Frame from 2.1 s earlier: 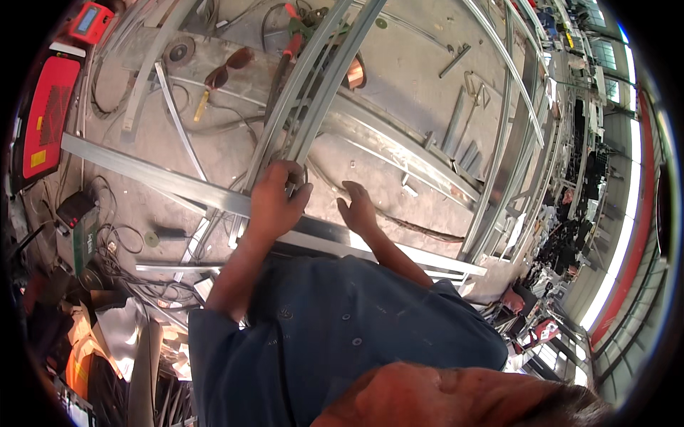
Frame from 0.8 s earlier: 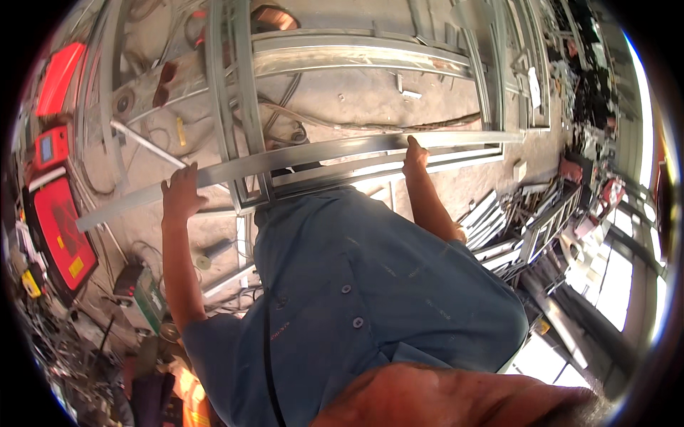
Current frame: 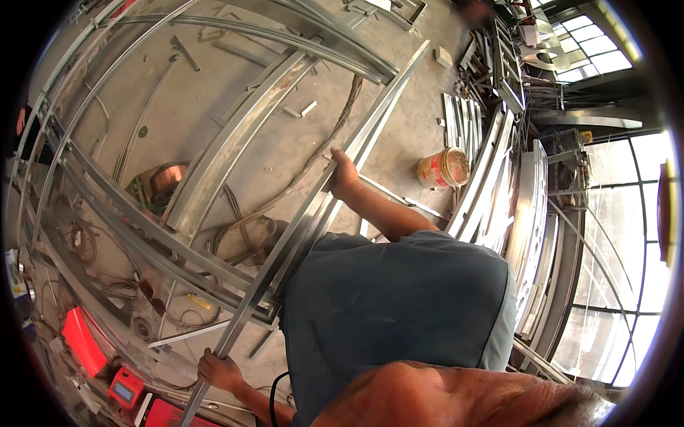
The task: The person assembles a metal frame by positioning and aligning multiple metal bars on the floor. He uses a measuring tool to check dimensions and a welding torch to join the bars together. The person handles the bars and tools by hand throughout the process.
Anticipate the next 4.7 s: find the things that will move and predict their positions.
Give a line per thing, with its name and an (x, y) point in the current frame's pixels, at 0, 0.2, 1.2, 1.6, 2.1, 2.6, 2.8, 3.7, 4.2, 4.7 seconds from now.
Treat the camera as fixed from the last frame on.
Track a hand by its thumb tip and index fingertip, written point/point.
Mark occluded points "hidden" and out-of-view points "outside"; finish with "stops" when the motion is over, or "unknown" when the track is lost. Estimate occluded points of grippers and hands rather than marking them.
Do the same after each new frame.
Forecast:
long flat shiny metal bar: (301, 219) (322, 218) (402, 132) (395, 53) (391, 66) stops
grooved steel rail: (289, 38) (289, 38) (289, 38) (289, 38) (289, 38) (289, 38) (289, 38) (289, 38) (289, 38) (265, 30)
left hand: (215, 353)/(208, 351) (207, 359)/(202, 358) (273, 277)/(265, 251) (395, 35)/(394, 33) (375, 63)/(371, 61) (371, 70)/(365, 63) (391, 103)/(388, 88) (449, 297)/(449, 300) (365, 174)/(360, 173) (360, 128)/(351, 130)
right hand: (333, 148)/(327, 154) (366, 148)/(363, 159) (405, 113)/(396, 120) (419, 66)/(408, 67) (409, 94)/(397, 95) (388, 110)/(378, 112) (371, 135)/(362, 136) (348, 189)/(336, 181) (355, 98)/(353, 85) (349, 78)/(347, 62)

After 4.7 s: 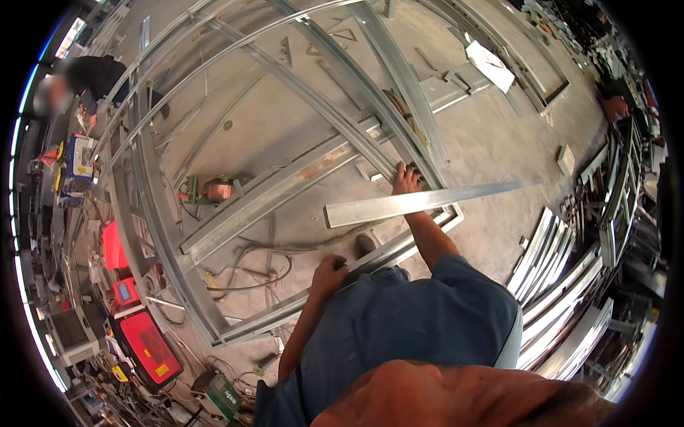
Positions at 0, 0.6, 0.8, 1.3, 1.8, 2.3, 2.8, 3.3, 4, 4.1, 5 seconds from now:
long flat shiny metal bar: (438, 197) (438, 197) (438, 197) (438, 197) (438, 197) (457, 193) (476, 186) (472, 124) (469, 69) (466, 69) (454, 54)
grooved steel rail: (310, 98) (274, 115) (258, 129) (250, 148) (229, 155) stops
left hand: (347, 267)/(343, 260) (351, 245)/(342, 236) (337, 247)/(323, 242) (322, 261)/(311, 254) (295, 241)/(277, 224) (348, 223)/(355, 192) (340, 196)/(340, 186) (402, 87)/(400, 60) (429, 172)/(414, 164) (431, 171)/(414, 162) (416, 153)/(396, 146)
right hand: (400, 182)/(406, 162) (349, 228)/(359, 196) (323, 242)/(334, 210) (316, 246)/(322, 237) (407, 243)/(406, 241) (470, 210)/(481, 193) (477, 194)/(473, 185) (492, 142)/(491, 135) (476, 89)/(480, 80) (476, 91)/(478, 82) (448, 67)/(450, 45)

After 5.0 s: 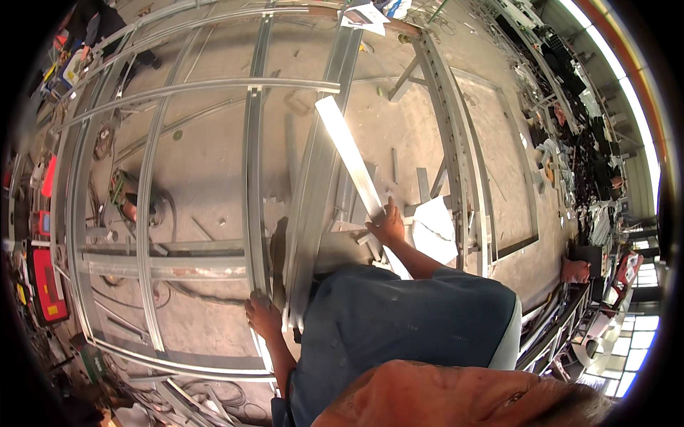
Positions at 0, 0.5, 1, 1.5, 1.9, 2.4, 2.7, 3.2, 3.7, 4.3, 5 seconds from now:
long flat shiny metal bar: (381, 219) (364, 188) stops
long narrow grooved steel rail: (182, 88) (182, 88) (187, 91) (180, 94) (158, 177) (165, 277) (177, 285) (231, 308) (237, 254) (231, 203) (238, 202)
left hand: (269, 307)/(253, 292) (270, 283)/(250, 268) (266, 283)/(245, 272) (263, 215)/(240, 202) (235, 228)/(231, 231) (299, 377)/(290, 373) (333, 402)/(324, 400) (304, 411)/(299, 409) (278, 408)/(276, 408) (255, 394)/(254, 395) (257, 382)/(248, 377)
right hand: (369, 225)/(392, 198) (346, 98)/(360, 76) (329, 95)/(324, 83) (324, 105)/(321, 88) (270, 278)/(266, 247) (187, 311)/(197, 306) (165, 311)/(174, 316) (237, 383)/(244, 383) (210, 289)/(215, 293) (205, 210)/(207, 212) (212, 183)/(214, 185)

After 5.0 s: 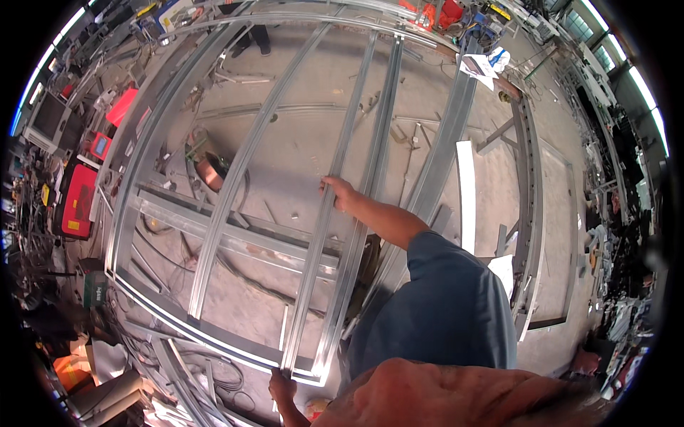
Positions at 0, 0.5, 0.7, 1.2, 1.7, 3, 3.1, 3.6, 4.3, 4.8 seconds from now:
long narrow grooved steel rail: (326, 203) (322, 227) (318, 247) (313, 307) (327, 377) outside outside (199, 347) (233, 310) (247, 311)
left hand: (288, 381)/(280, 373) (284, 388)/(281, 389) (280, 407)/(276, 408) outside outside outside outside (129, 373)/(124, 361) (138, 284)/(141, 277) (146, 279)/(150, 271)
right hand: (322, 176)/(323, 179) (318, 195)/(320, 197) (311, 222)/(314, 225) (299, 325)/(299, 327) (338, 411)/(329, 411) outside outside (161, 377)/(154, 353) (212, 302)/(218, 307) (221, 297)/(226, 305)

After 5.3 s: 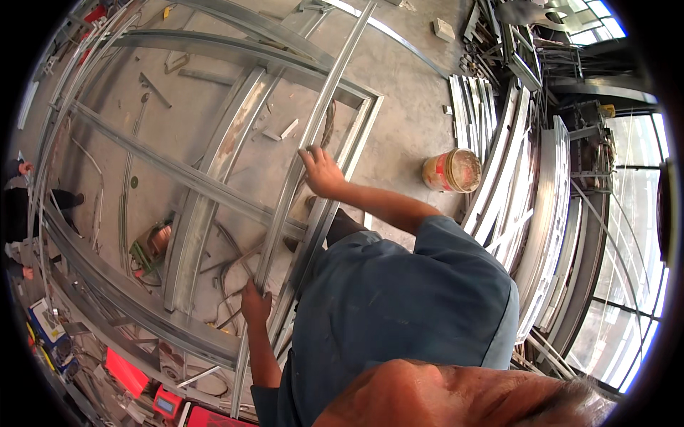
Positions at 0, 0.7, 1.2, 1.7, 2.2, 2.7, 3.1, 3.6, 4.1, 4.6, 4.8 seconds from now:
long narrow grooved steel rail: (291, 187) (298, 166) (296, 154) (301, 151) (323, 114) (334, 111) (337, 109) (318, 129) (302, 141) (297, 97) (297, 97)
left hand: (268, 293)/(252, 280) (263, 264)/(263, 255) (255, 261)/(254, 256) (273, 231)/(255, 215) (328, 118)/(304, 111) (329, 112)/(307, 113) (331, 119)/(308, 115) (327, 114)/(308, 115) (331, 112)/(311, 101) (388, 140)/(377, 132) (409, 107)/(402, 100)
right hand: (307, 175)/(303, 153) (315, 142)/(310, 145) (314, 140)/(302, 121) (314, 143)/(305, 123) (351, 68)/(332, 53) (347, 67)/(335, 56) (349, 66)/(336, 55) (346, 68)/(331, 57) (367, 73)/(362, 56) (414, 116)/(416, 120) (425, 99)/(423, 101)

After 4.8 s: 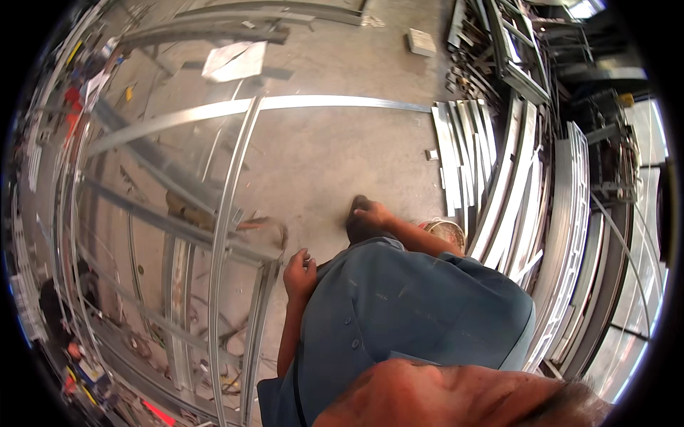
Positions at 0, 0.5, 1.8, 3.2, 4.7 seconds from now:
left hand: (312, 259)/(305, 249) (384, 140)/(382, 130) outside outside (91, 55)/(92, 59)
right hand: (355, 212)/(360, 206) (475, 67)/(475, 87) outside outside (89, 69)/(91, 70)

